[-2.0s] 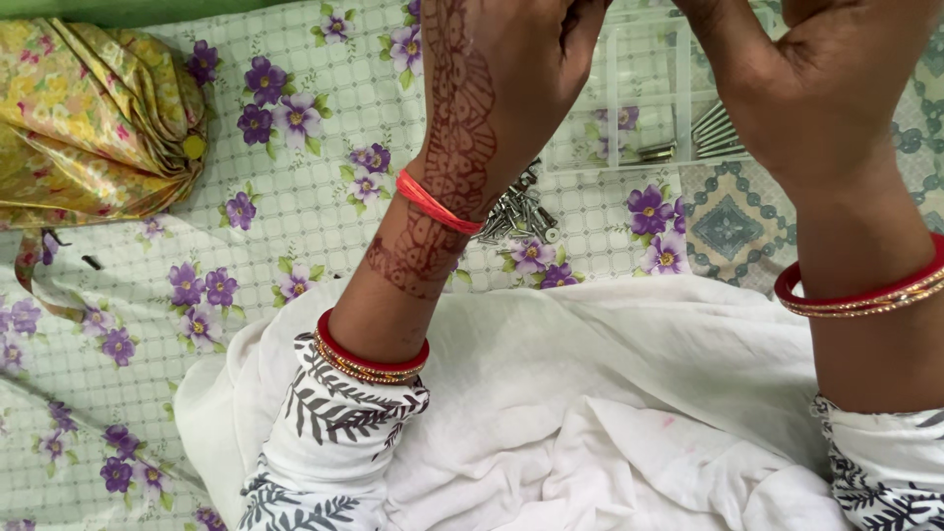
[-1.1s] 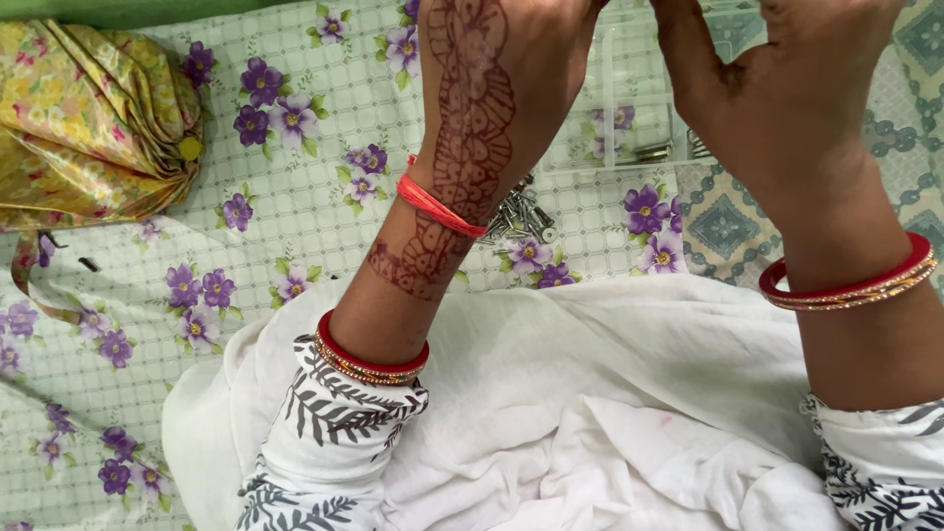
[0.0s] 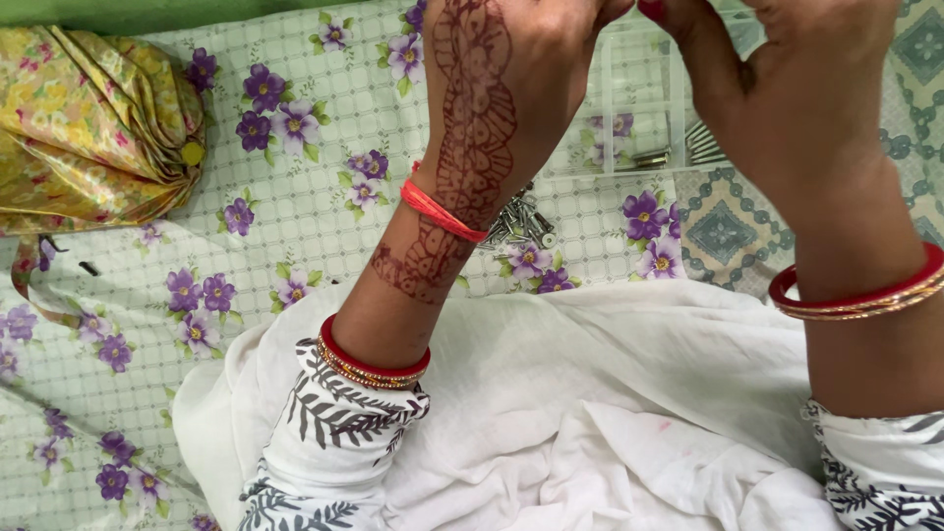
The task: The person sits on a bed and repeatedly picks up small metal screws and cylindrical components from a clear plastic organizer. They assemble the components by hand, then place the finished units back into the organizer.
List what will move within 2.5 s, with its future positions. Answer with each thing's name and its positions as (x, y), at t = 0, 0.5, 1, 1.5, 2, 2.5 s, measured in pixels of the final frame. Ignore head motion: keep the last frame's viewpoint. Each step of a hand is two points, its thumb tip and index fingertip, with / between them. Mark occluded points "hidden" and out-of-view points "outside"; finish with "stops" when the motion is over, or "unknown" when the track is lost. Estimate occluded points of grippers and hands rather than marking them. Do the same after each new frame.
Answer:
silver metal screw: hidden (662, 80) (654, 132) (657, 140) stops
left hand: outside (500, 99)/(498, 109) (476, 149)/(476, 150) (480, 169)/(473, 158) (470, 148)/(465, 141) (574, 53)/(566, 47)
right hand: (663, 88)/(665, 82) (676, 83)/(669, 73) (671, 121)/(670, 128) (672, 128)/(674, 132) (678, 124)/(682, 121) (676, 131)/(681, 129)

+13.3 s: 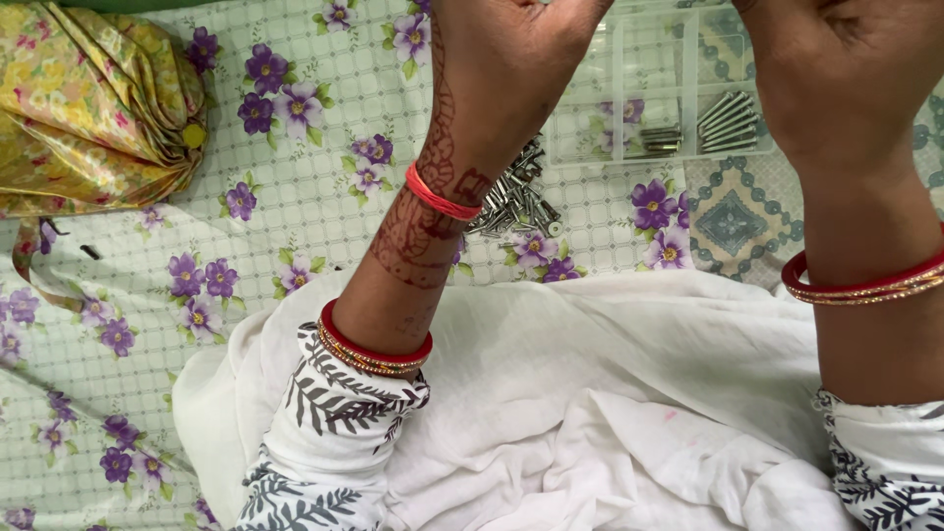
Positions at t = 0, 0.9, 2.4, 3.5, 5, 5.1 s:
left hand: outside/(544, 24) outside/(573, 22) outside/(551, 17) unknown
right hand: outside/(764, 56) outside/(751, 43) outside/(747, 24) outside/(739, 14) unknown

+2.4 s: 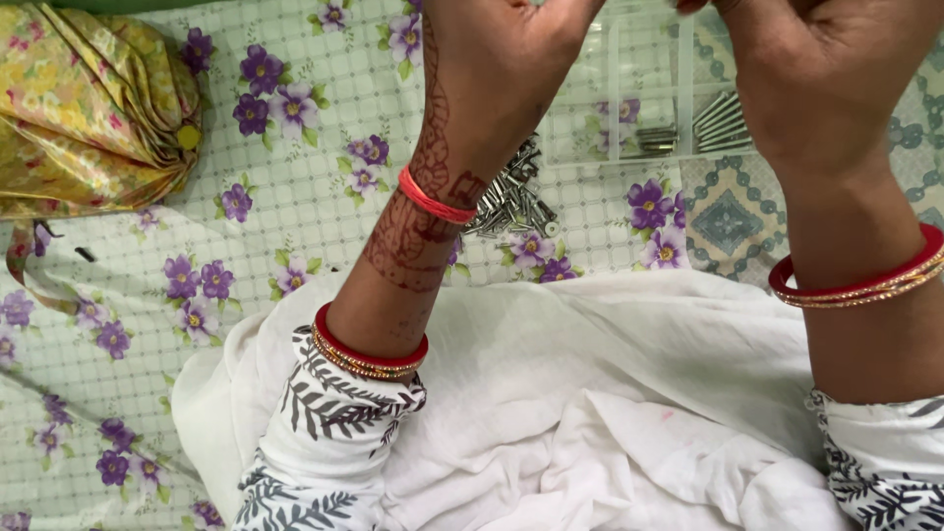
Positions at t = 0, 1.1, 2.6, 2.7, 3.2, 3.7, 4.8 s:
silver metal screw: hidden hidden hidden (676, 14) (657, 114) (612, 133) (580, 185)

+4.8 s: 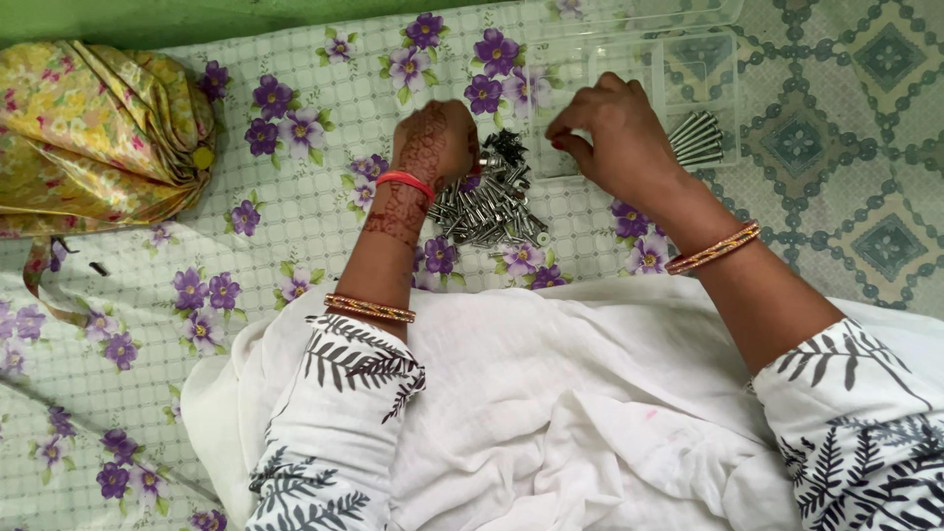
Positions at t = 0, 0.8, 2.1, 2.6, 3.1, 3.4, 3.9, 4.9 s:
silver screw with nut: (484, 159) (593, 22) (579, 13) (584, 8) (582, 10) (587, 6) outside hidden
left hand: (473, 153)/(462, 148) (568, 22)/(571, 19) (582, 25)/(580, 1) (584, 16)/outside (585, 11)/(586, 2) (592, 23)/outside (575, 1)/outside outside/(538, 33)
right hand: (554, 145)/(551, 135) (598, 28)/(607, 9) (625, 20)/outside (633, 6)/(619, 1) (636, 2)/(619, 3) (638, 5)/(635, 8) (645, 12)/(638, 4) (652, 16)/(630, 23)

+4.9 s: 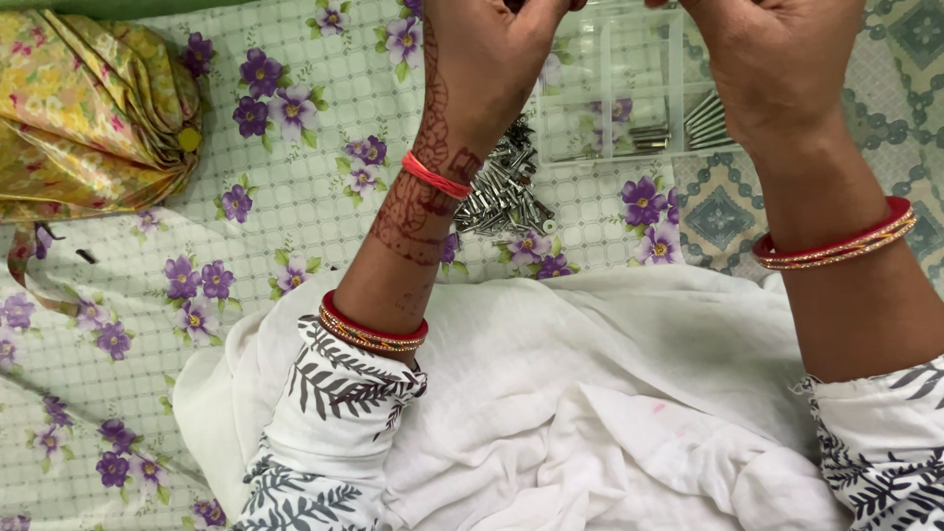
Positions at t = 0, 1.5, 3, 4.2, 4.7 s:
left hand: outside/(560, 7) outside/(541, 33) outside outside outside

